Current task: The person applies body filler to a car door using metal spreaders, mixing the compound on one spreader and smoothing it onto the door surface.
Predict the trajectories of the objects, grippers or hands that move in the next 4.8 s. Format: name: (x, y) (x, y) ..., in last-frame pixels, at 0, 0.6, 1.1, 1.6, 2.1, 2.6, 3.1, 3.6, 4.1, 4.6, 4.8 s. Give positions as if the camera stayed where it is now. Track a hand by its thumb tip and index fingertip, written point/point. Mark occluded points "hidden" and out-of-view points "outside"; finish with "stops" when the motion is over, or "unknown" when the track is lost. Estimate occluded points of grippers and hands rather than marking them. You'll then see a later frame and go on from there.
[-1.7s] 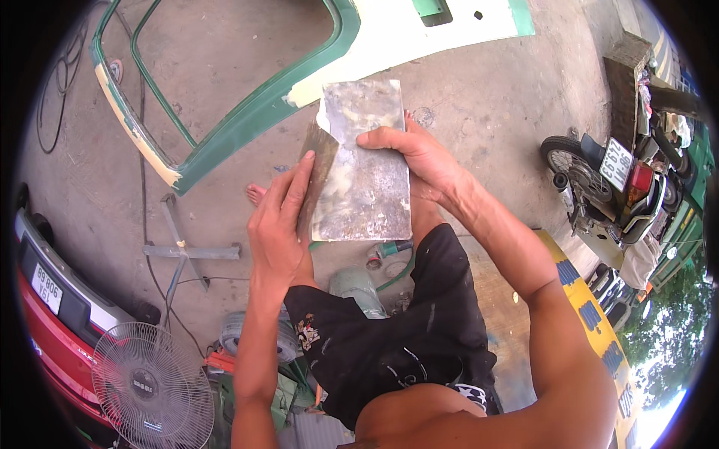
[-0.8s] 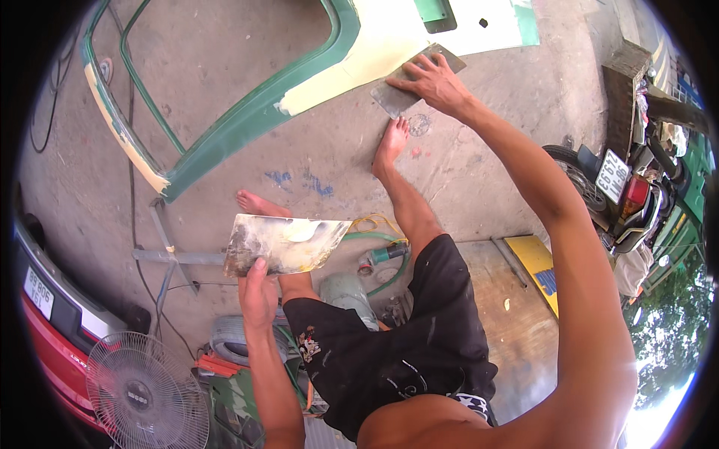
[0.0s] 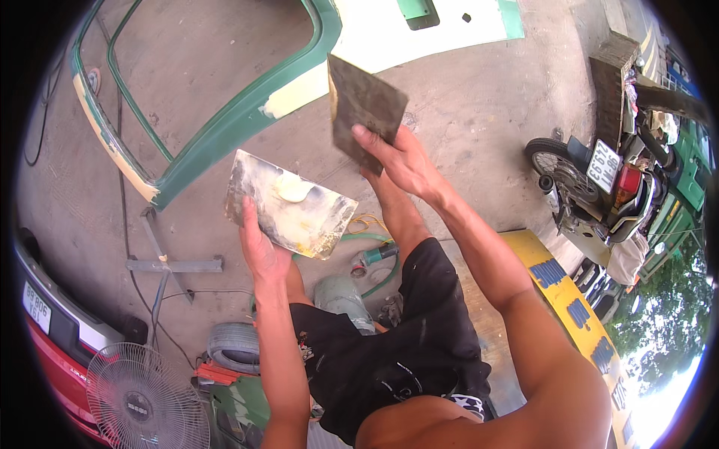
filler-stained metal spreader plate: (290, 204) (241, 197) (276, 178) (202, 196) (214, 218) (178, 234) (193, 231) (204, 219) (207, 218) (234, 239) (246, 248)
dark gray metal spreader plate: (364, 112) (364, 12) (383, 70) (392, 19) (334, 137) (293, 205) (293, 129) (379, 52) (365, 59) (368, 62) (309, 115)
left hand: (244, 199)/(261, 179) (192, 195)/(204, 171) (229, 172)/(248, 150) (163, 200)/(175, 177) (178, 223)/(189, 201) (150, 238)/(160, 216) (152, 231)/(165, 208) (162, 218)/(176, 194) (167, 216)/(181, 192) (192, 238)/(211, 213) (208, 251)/(222, 225)
right hand: (359, 134)/(346, 116) (383, 7)/outside (384, 91)/(367, 71) (397, 30)/(370, 12) (336, 142)/(310, 126) (304, 205)/(288, 192) (285, 136)/(269, 114) (371, 59)/(349, 39) (356, 66)/(334, 51) (363, 63)/(344, 45) (312, 115)/(284, 101)

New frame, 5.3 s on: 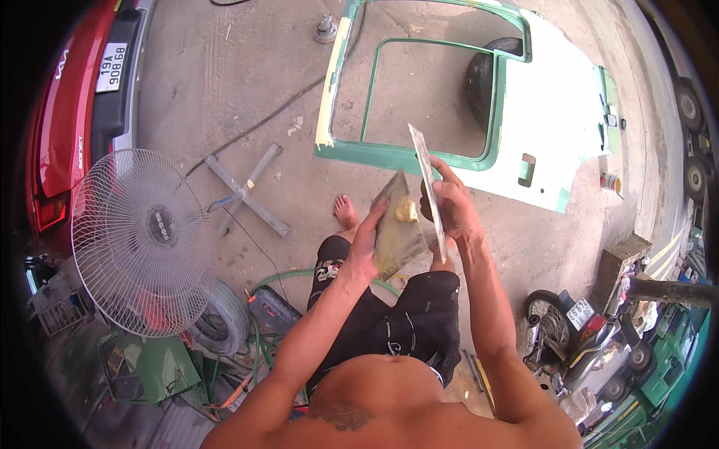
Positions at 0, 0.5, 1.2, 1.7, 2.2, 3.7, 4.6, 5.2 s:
filler-stained metal spreader plate: (397, 224) (530, 261) (651, 311) (622, 399) (659, 376) (606, 266) (553, 182) (468, 238)
dark gray metal spreader plate: (427, 191) (527, 283) (596, 366) (616, 429) (625, 417) (587, 336) (652, 222) (519, 74)
left hand: (379, 199)/(398, 195) (522, 198)/(544, 213) (654, 312)/(649, 301) (629, 397)/(627, 390) (665, 374)/(663, 371) (616, 258)/(606, 249) (556, 175)/(536, 183) (467, 236)/(459, 242)
right hand: (434, 185)/(424, 163) (534, 243)/(530, 210) (606, 369)/(605, 345) (621, 434)/(625, 426) (619, 432)/(619, 424) (592, 342)/(590, 329) (655, 226)/(651, 212) (529, 81)/(515, 73)

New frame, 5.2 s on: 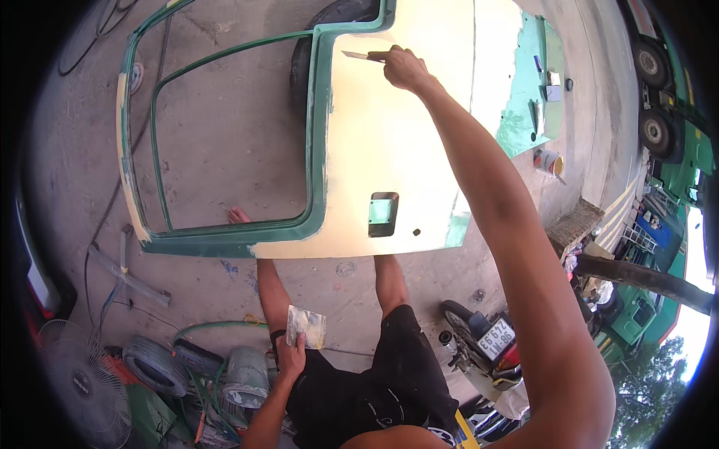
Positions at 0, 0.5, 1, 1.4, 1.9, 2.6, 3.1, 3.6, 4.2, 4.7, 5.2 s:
filler-stained metal spreader plate: (306, 328) (303, 320) (301, 317) (300, 317) (303, 316) (297, 317) (301, 316) (287, 231) (330, 190) (324, 185) (281, 241)
dark gray metal spreader plate: (377, 57) (380, 78) (382, 206) (380, 51) (369, 90) (370, 162) (367, 48) (364, 180) (388, 185) (373, 158) (387, 46)
left hand: (300, 332)/(298, 330) (298, 328)/(296, 327) (298, 323)/(294, 322) (299, 323)/(294, 320) (300, 323)/(296, 321) (296, 323)/(291, 321) (298, 322)/(294, 322) (263, 232)/(267, 222) (307, 167)/(310, 160) (330, 192)/(320, 196) (270, 235)/(273, 239)
right hand: (395, 65)/(371, 56) (381, 81)/(360, 70) (383, 208)/(366, 193) (383, 55)/(362, 45) (371, 91)/(353, 81) (372, 161)/(353, 148) (377, 50)/(358, 46) (368, 188)/(353, 167) (407, 175)/(389, 186) (373, 147)/(367, 143) (376, 45)/(355, 36)

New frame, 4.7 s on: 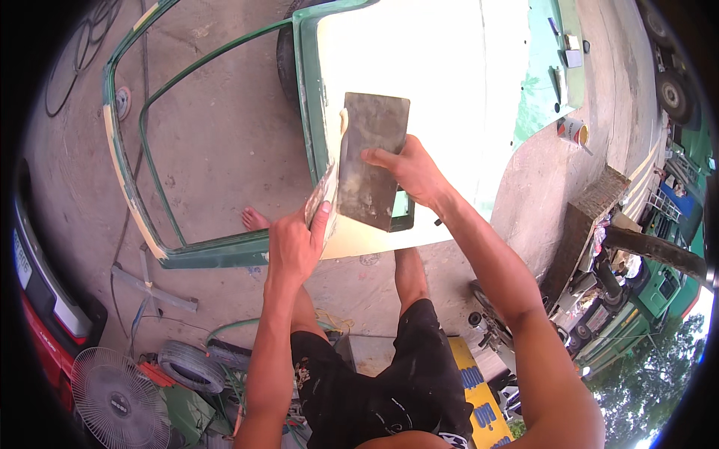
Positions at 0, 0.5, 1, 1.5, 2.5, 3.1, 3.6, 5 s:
filler-stained metal spreader plate: (321, 200) (289, 255) (278, 246) (274, 247) (262, 237) (314, 244) (236, 256) (231, 250)
dark gray metal spreader plate: (372, 161) (374, 23) (367, 84) (384, 211) (366, 137) (379, 182) (364, 214) (301, 128)
left hand: (327, 208)/(319, 210) (276, 253)/(282, 253) (259, 244)/(265, 235) (253, 247)/(260, 242) (229, 238)/(238, 228) (280, 235)/(285, 218) (202, 245)/(217, 232) (217, 231)/(228, 219)
right hand: (369, 149)/(364, 143) (361, 24)/(336, 18) (360, 89)/(335, 80) (374, 212)/(355, 200) (361, 144)/(340, 127) (372, 187)/(361, 175) (352, 229)/(329, 214) (292, 104)/(313, 73)

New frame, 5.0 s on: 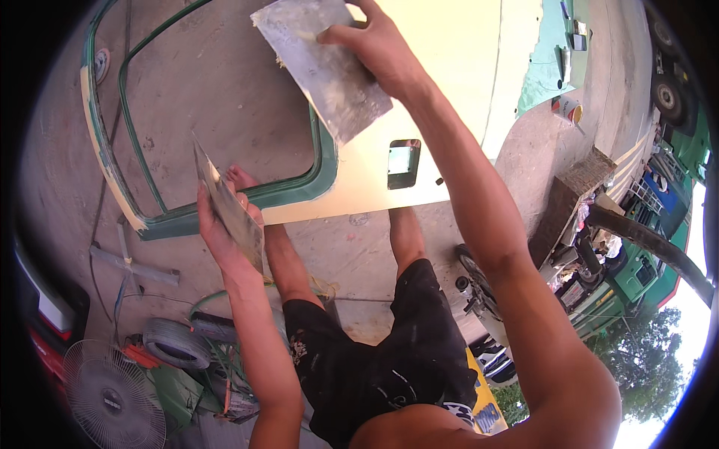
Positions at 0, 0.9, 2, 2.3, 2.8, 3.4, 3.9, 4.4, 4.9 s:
filler-stained metal spreader plate: (228, 205) (444, 182) (348, 194) (350, 189) (344, 195) (342, 192) (397, 202) (403, 193) (360, 235)
dark gray metal spreader plate: (322, 65) (452, 214) (463, 103) (428, 160) (433, 121) (435, 134) (482, 172) (427, 226) (437, 155)
left hand: (212, 185)/(226, 170) (448, 197)/(428, 181) (336, 177)/(322, 174) (344, 175)/(325, 171) (330, 177)/(311, 174) (328, 172)/(306, 169) (385, 178)/(375, 165) (415, 191)/(392, 182) (360, 219)/(343, 217)
right hand: (321, 35)/(338, 11) (475, 196)/(457, 186) (460, 105)/(455, 91) (425, 160)/(422, 139) (429, 124)/(435, 102) (432, 140)/(445, 116) (485, 179)/(464, 165) (437, 221)/(426, 211) (434, 154)/(435, 128)

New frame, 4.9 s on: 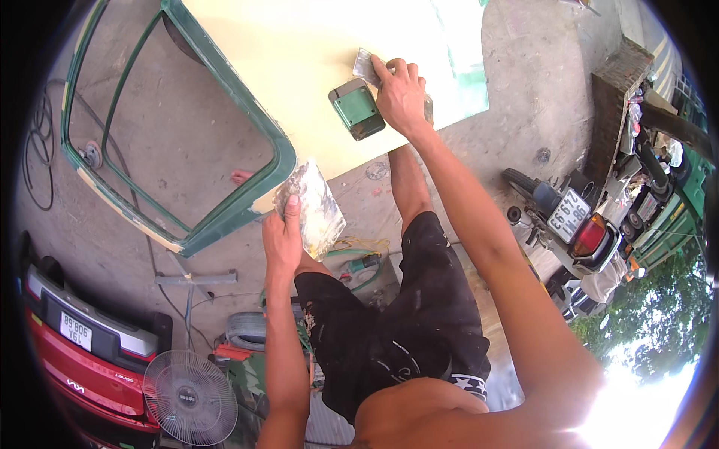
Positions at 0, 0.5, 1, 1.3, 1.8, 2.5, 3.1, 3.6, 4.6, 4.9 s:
filler-stained metal spreader plate: (311, 209) (278, 206) (277, 201) (284, 194) (275, 198) (263, 207) (284, 212) (233, 216) (238, 216) hidden
dark gray metal spreader plate: (391, 86) (399, 95) (427, 87) (408, 75) (401, 163) (389, 110) (318, 173) (392, 168) (377, 167) (378, 169)
left hand: (294, 197)/(296, 195) (251, 196)/(260, 192) (248, 191)/(254, 188) (255, 185)/(257, 179) (244, 194)/(253, 189) (233, 204)/(245, 201) (233, 201)/(245, 186) (184, 216)/(197, 191) (192, 214)/(207, 193) unknown
right hand: (387, 87)/(374, 59) (395, 99)/(367, 77) (419, 87)/(391, 77) (412, 80)/(385, 59) (399, 152)/(405, 152) (383, 102)/(384, 100) (320, 187)/(316, 173) (385, 151)/(389, 143) (381, 148)/(376, 148) (386, 152)/(386, 149)

